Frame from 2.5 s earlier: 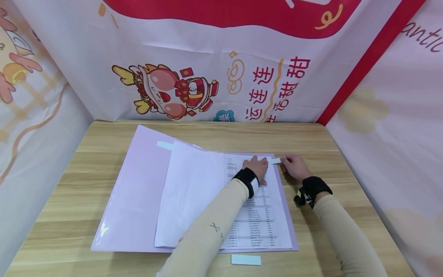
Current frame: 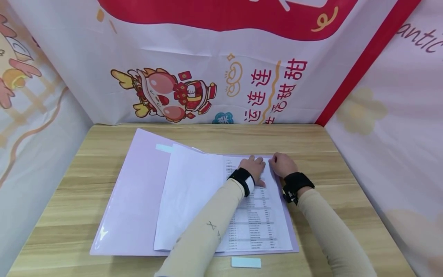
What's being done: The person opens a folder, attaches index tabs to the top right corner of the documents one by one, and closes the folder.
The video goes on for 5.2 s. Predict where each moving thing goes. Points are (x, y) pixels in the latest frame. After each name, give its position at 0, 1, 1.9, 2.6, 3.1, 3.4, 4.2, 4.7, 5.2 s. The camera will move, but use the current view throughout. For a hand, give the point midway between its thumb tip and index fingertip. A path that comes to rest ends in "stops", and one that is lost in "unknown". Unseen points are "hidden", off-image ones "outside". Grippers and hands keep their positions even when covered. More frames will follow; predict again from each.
left hand: (261, 175) (260, 176) (260, 177) (260, 174) (260, 175) (262, 177) (262, 214) (259, 221) (254, 222)
right hand: (269, 162) (269, 163) (269, 162) (271, 162) (269, 161) (270, 160) (272, 171) (282, 202) (288, 225)

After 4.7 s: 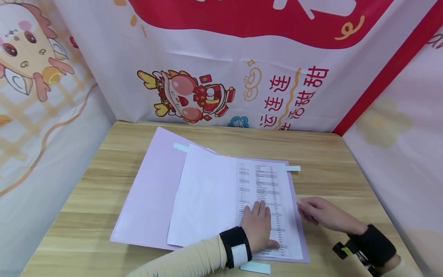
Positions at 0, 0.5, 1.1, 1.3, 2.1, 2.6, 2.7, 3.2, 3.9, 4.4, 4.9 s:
printed document page: (269, 200) (269, 200) (269, 200) (269, 200) (268, 204) (266, 203) (266, 203) (267, 202) (266, 198) (260, 190) (242, 195)
right hand: (296, 209) (302, 232) (297, 234) (296, 232) (289, 220) (287, 215) (286, 215) (285, 209) (291, 201) (292, 199) (289, 196)

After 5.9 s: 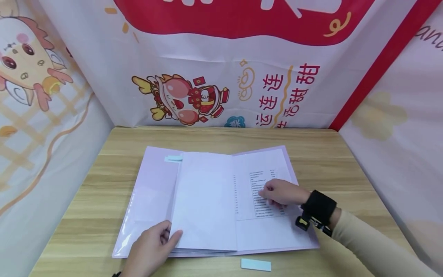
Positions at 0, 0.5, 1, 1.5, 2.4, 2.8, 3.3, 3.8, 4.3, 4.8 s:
left hand: (174, 236) (172, 240) (172, 243) (177, 235) (181, 232) (181, 231) (180, 217) (204, 218) (238, 224) (241, 234)
right hand: (259, 197) (219, 197) (210, 203) (207, 204) (206, 205) (209, 204) (225, 202) (249, 222) (267, 256) (267, 268)

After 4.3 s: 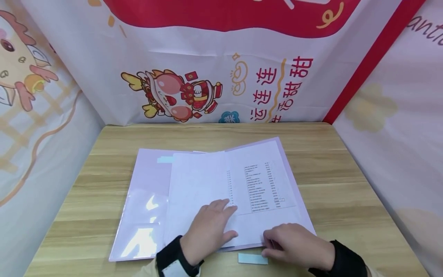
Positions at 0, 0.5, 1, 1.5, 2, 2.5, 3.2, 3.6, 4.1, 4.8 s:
pad of light blue index tabs: (253, 259) (253, 259) (252, 259) (253, 259) (255, 260) (261, 242) (259, 221) (253, 221) (254, 221) (252, 215)
left hand: (233, 220) (237, 230) (235, 232) (236, 233) (236, 233) (235, 233) (241, 216) (239, 213) (239, 215) (238, 211)
right hand: (263, 251) (263, 262) (259, 266) (259, 266) (258, 268) (268, 250) (266, 230) (261, 228) (261, 228) (254, 215)

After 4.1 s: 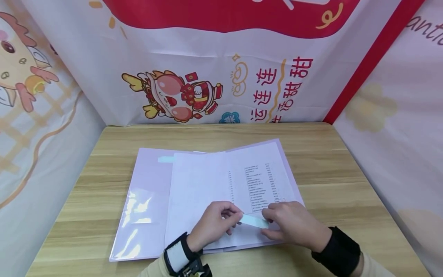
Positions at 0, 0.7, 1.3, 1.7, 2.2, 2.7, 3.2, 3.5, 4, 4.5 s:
pad of light blue index tabs: (254, 221) (252, 215) (252, 214) (253, 214) (251, 214) (248, 214) (248, 214) (248, 216) stops
left hand: (240, 215) (238, 211) (238, 211) (238, 210) (239, 209) (241, 203) (244, 206) (251, 214) (250, 218) (246, 219)
right hand: (262, 228) (255, 215) (259, 214) (258, 219) (258, 220) (258, 216) (256, 214) (253, 214) (254, 214) (259, 212)

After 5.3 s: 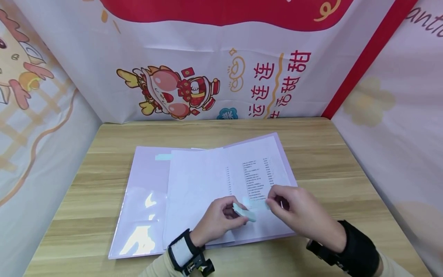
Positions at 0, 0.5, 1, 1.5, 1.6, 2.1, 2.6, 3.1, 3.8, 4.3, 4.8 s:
pad of light blue index tabs: (244, 213) (246, 228) (251, 251) (248, 257) (248, 256) (248, 256) (248, 258) (243, 259) stops
light blue index tab: (255, 204) (259, 195) (259, 195) (257, 196) (257, 195) (259, 194) (259, 193) (266, 183) (282, 152) (281, 143) (277, 149)
left hand: (243, 215) (249, 233) (250, 253) (242, 257) (241, 257) (240, 261) (241, 262) (246, 243) (252, 160) (263, 162) (263, 171)
right hand: (263, 203) (268, 196) (267, 197) (265, 197) (265, 197) (266, 196) (267, 195) (274, 184) (287, 152) (286, 142) (282, 146)

